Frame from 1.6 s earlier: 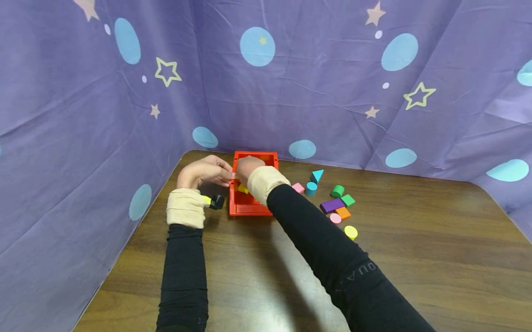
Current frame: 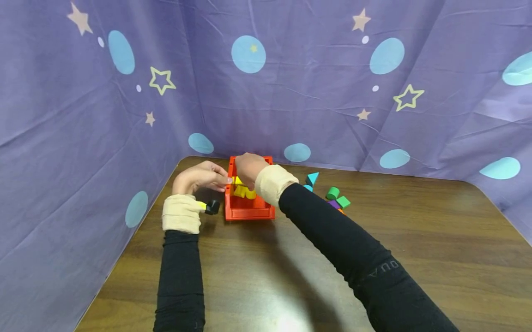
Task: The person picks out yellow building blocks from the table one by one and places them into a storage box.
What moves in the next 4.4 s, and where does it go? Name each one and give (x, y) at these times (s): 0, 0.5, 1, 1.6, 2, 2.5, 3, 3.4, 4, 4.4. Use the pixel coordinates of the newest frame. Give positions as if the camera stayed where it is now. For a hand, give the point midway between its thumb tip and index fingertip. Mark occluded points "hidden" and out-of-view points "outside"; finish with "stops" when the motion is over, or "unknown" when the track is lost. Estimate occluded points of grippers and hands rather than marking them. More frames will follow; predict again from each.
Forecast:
right hand: (241, 182) (251, 162) (275, 149) (317, 161) (330, 178) (337, 206) (335, 225) (335, 235) (335, 240) (336, 241)

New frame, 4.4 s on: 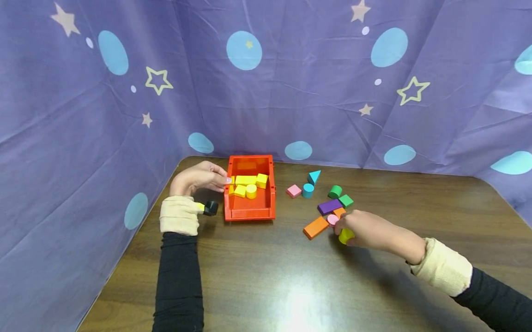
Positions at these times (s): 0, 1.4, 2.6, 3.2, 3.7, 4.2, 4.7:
yellow cylinder block: (347, 235) (338, 214) (303, 170) (271, 158) (253, 155) (244, 158) (239, 165)
right hand: (338, 242) (330, 220) (293, 175) (262, 165) (244, 162) (236, 163) (231, 167)

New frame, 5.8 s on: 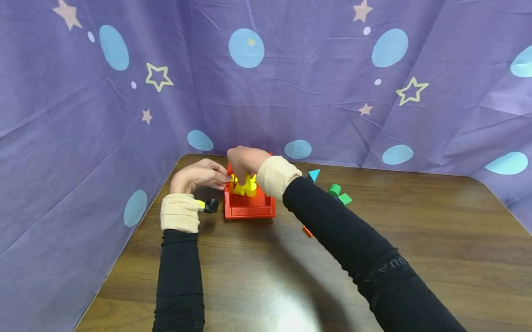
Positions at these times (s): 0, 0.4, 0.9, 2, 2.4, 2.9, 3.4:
yellow cylinder block: (239, 183) (240, 188) (246, 193) (244, 198) (244, 198) (245, 199) hidden
right hand: (235, 180) (235, 185) (235, 190) (234, 195) stops

